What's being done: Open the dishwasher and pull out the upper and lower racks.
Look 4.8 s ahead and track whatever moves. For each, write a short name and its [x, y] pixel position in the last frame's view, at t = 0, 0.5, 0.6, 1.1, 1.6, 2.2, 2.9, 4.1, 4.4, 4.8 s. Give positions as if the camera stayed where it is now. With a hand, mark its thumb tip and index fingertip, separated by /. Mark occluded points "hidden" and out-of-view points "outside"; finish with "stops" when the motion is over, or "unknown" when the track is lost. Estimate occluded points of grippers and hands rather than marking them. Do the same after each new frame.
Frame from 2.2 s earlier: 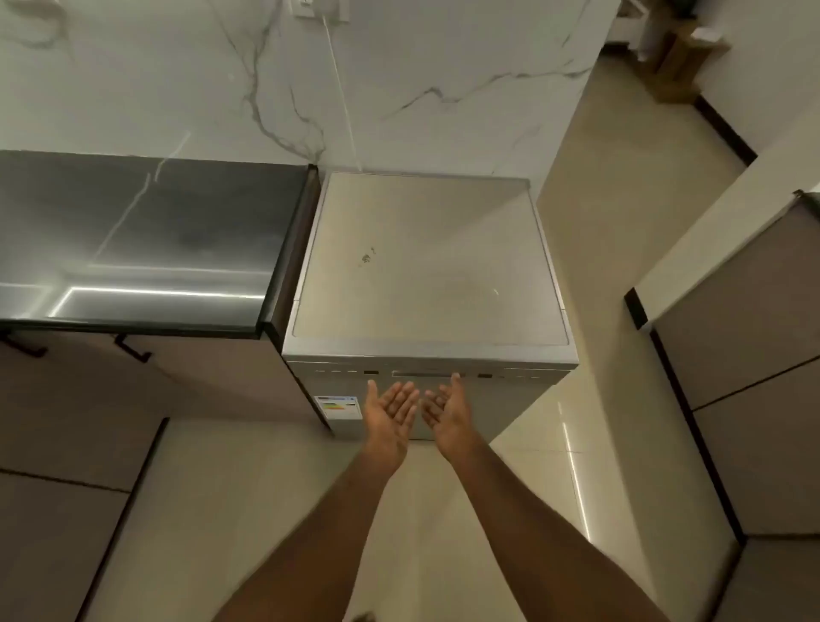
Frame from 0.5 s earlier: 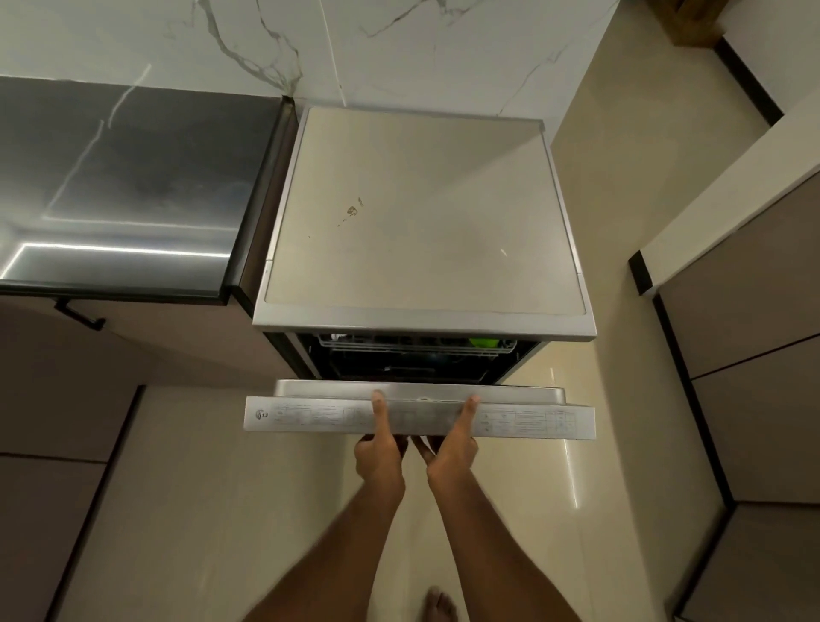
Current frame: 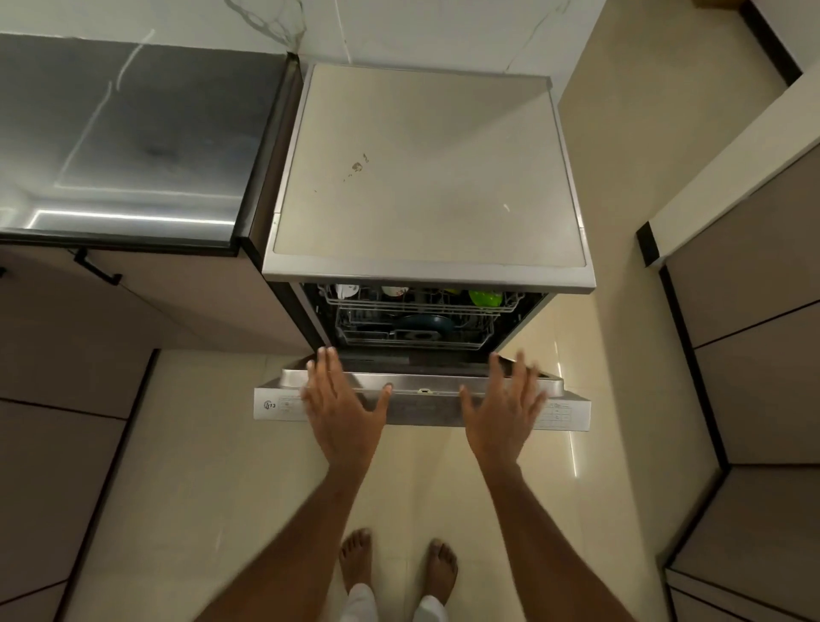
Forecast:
silver dishwasher door: [420, 391] [422, 403] [420, 406] [413, 452] [412, 471] [409, 467] [409, 454] stops
left hand: [393, 386]/[329, 354] [383, 463]/[370, 394] [371, 476]/[368, 403] [361, 535]/[364, 476] [383, 562]/[368, 530] [359, 559]/[331, 540] [366, 556]/[339, 536] [342, 510]/[328, 473] [348, 445]/[332, 408] [373, 407]/[359, 374]
right hand: [462, 388]/[494, 357] [454, 465]/[460, 403] [459, 484]/[462, 417] [448, 546]/[454, 476] [440, 550]/[445, 526] [447, 559]/[461, 537] [447, 559]/[455, 533] [438, 513]/[453, 476] [447, 459]/[466, 424] [455, 413]/[467, 385]

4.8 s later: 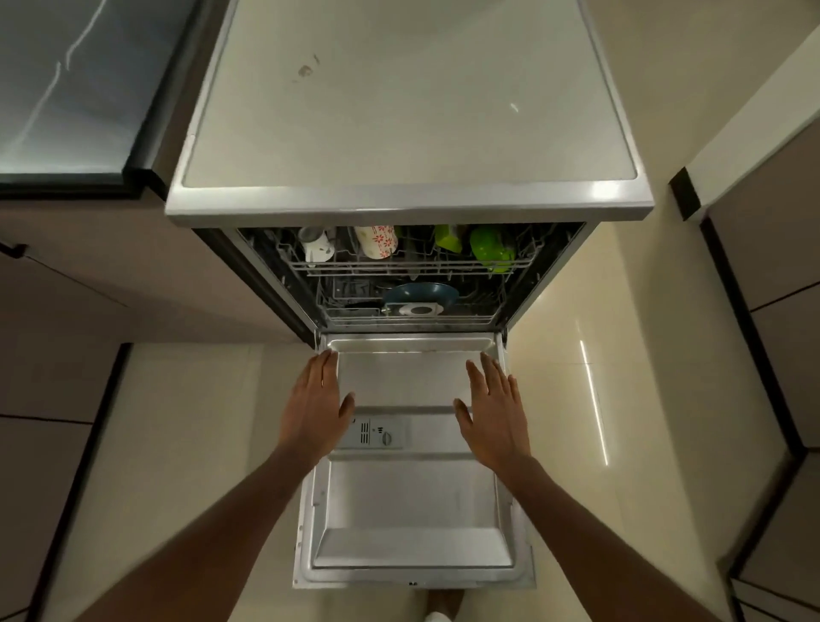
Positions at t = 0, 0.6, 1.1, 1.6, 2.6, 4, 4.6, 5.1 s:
lower dishwasher rack with plates: [413, 304] [412, 300] [414, 302] [412, 312] [415, 342] [412, 400] [414, 428] [414, 428]
left hand: [351, 396]/[331, 355] [382, 320]/[383, 287] [386, 311]/[391, 301] [387, 355]/[388, 351] [336, 439]/[339, 416] [336, 537]/[339, 516] [317, 516]/[323, 487] [330, 329]/[320, 298]
right hand: [459, 399]/[473, 362] [435, 317]/[433, 297] [439, 309]/[437, 302] [435, 355]/[434, 357] [473, 430]/[469, 421] [490, 540]/[480, 534] [487, 509]/[482, 500] [460, 311]/[466, 284]

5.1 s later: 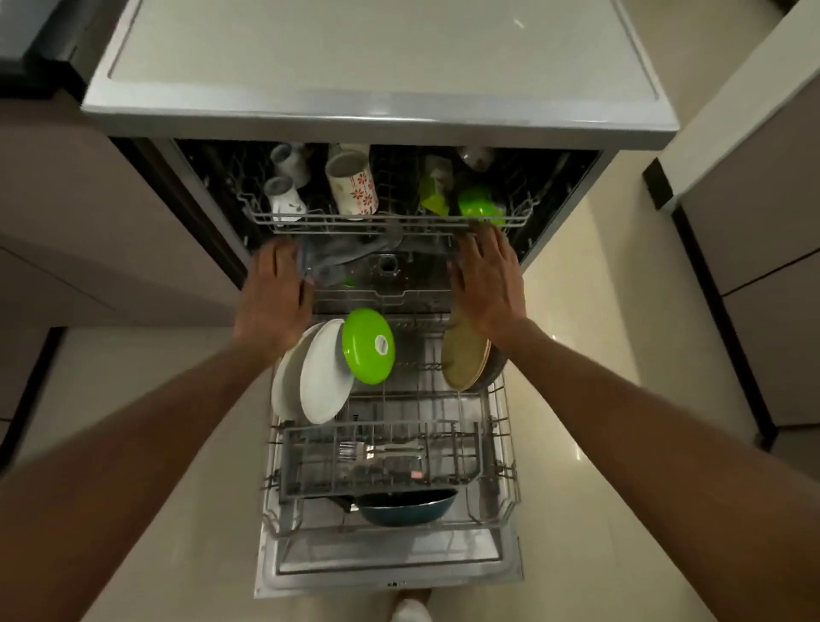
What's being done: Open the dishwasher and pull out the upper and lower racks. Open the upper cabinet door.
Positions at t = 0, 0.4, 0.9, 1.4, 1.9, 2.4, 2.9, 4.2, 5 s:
upper dishwasher rack with cups: [388, 192] [392, 203] [391, 210] [395, 241] [395, 285] [401, 326] [405, 378] [411, 481] [411, 481]
left hand: [307, 283]/[295, 247] [332, 223]/[316, 216] [319, 248]/[310, 245] [319, 335]/[310, 335] [312, 389]/[309, 374] [312, 458]/[305, 463] [306, 534]/[301, 543] [303, 541]/[257, 459] unknown
right hand: [456, 262]/[462, 233] [462, 218]/[461, 208] [463, 246]/[464, 251] [479, 332]/[477, 335] [475, 390]/[482, 387] [487, 452]/[489, 443] [496, 513]/[498, 503] [469, 509]/[529, 424] unknown

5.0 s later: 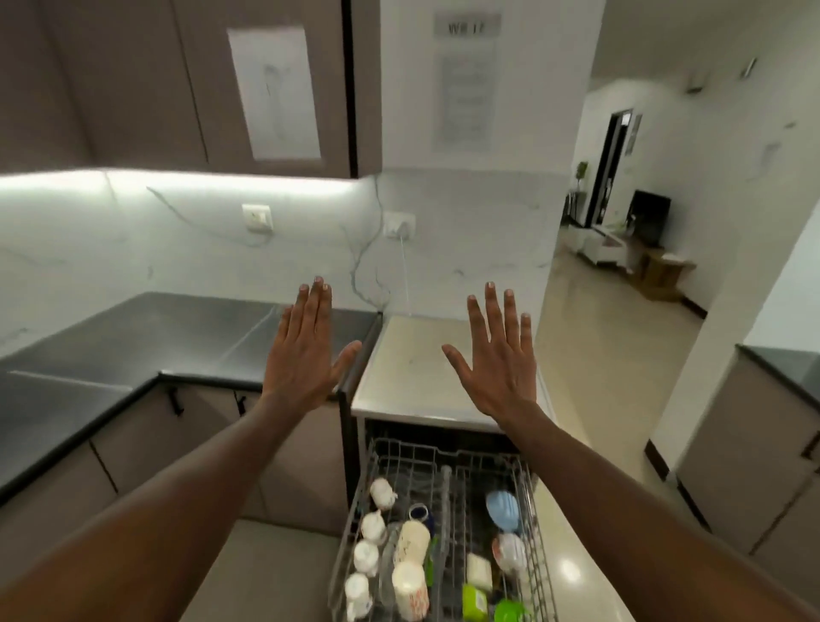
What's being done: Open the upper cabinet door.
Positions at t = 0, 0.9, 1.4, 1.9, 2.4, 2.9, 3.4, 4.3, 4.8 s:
brown cabinet door with paper drawing: [269, 77] [269, 77] [269, 77] [269, 77] [269, 77] [249, 22] [237, 18] outside outside
left hand: [357, 344]/[321, 291] [55, 74]/outside [63, 105]/[9, 45] [140, 128]/[114, 90] [190, 117]/[182, 98] [197, 118]/[187, 96] [181, 100]/[171, 82] [148, 89]/[156, 99] [231, 107]/[223, 81]
right hand: [449, 345]/[479, 299] [258, 78]/outside [196, 104]/[212, 46] [208, 125]/[220, 87] [230, 170]/[231, 118] [227, 140]/[216, 124] [207, 144]/[193, 124] [150, 87]/[172, 51] [190, 22]/outside

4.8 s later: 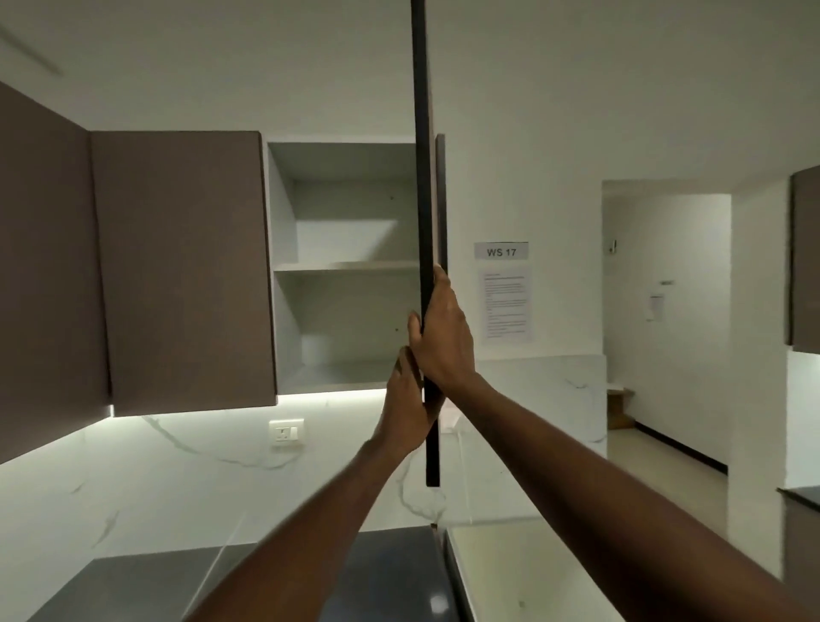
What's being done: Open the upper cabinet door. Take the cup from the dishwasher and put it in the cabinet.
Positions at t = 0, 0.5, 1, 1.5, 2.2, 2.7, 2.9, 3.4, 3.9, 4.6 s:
brown cabinet door with paper drawing: [425, 237] [487, 245] [493, 247] [468, 247] stops
left hand: [443, 384]/[428, 356] [573, 380]/[521, 321] [579, 379]/[536, 321] [530, 393]/[506, 347] outside outside outside outside outside outside
right hand: [412, 311]/[439, 266] [563, 285]/[543, 294] [551, 297]/[565, 286] [529, 370]/[558, 312] outside outside outside outside outside outside

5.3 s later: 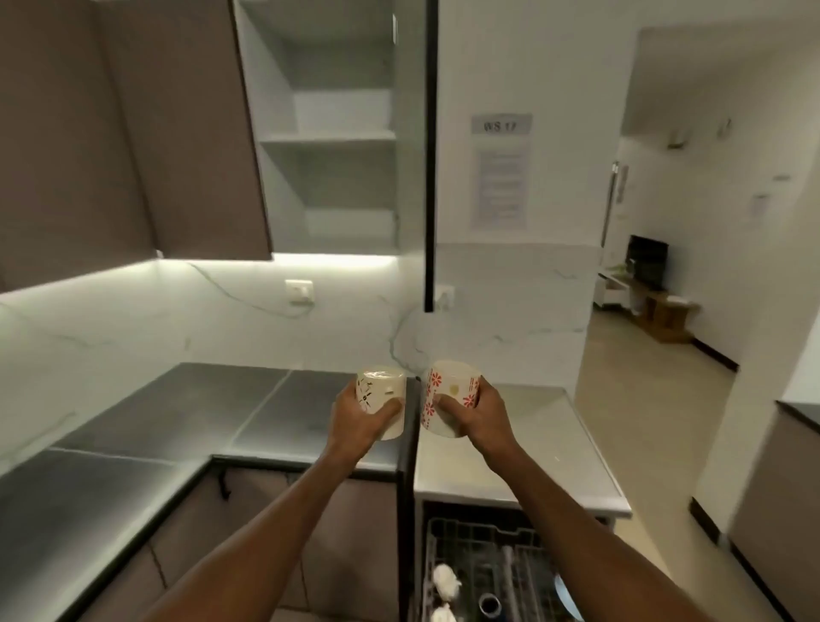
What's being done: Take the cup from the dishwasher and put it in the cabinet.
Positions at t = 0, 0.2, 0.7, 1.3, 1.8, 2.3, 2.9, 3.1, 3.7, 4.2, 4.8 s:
white mug with red flowers: [451, 398] [375, 345] [282, 223] [305, 110] [301, 92] [305, 103] [309, 113] [311, 114] [314, 114] [304, 114] [304, 114]
cream mug with dark lattice pattern: [381, 403] [300, 344] [203, 227] [251, 116] [261, 96] [272, 103] [281, 113] [281, 114] [278, 114] stops
left hand: [402, 404]/[384, 387] [320, 332]/[304, 326] [210, 205]/[217, 221] [260, 108]/[260, 117] [278, 90]/[256, 90] [291, 102]/[263, 84] [300, 115]/[271, 97] [301, 117]/[271, 98] [294, 113]/[270, 107] [278, 116]/[257, 85] [266, 150]/[242, 118]
right hand: [437, 403]/[451, 386] [359, 341]/[380, 324] [265, 213]/[292, 206] [289, 100]/[319, 98] [285, 82]/[316, 77] [290, 94]/[319, 91] [295, 108]/[322, 102] [298, 111]/[321, 107] [299, 115]/[332, 104] [298, 106]/[316, 82] [295, 152]/[312, 123]

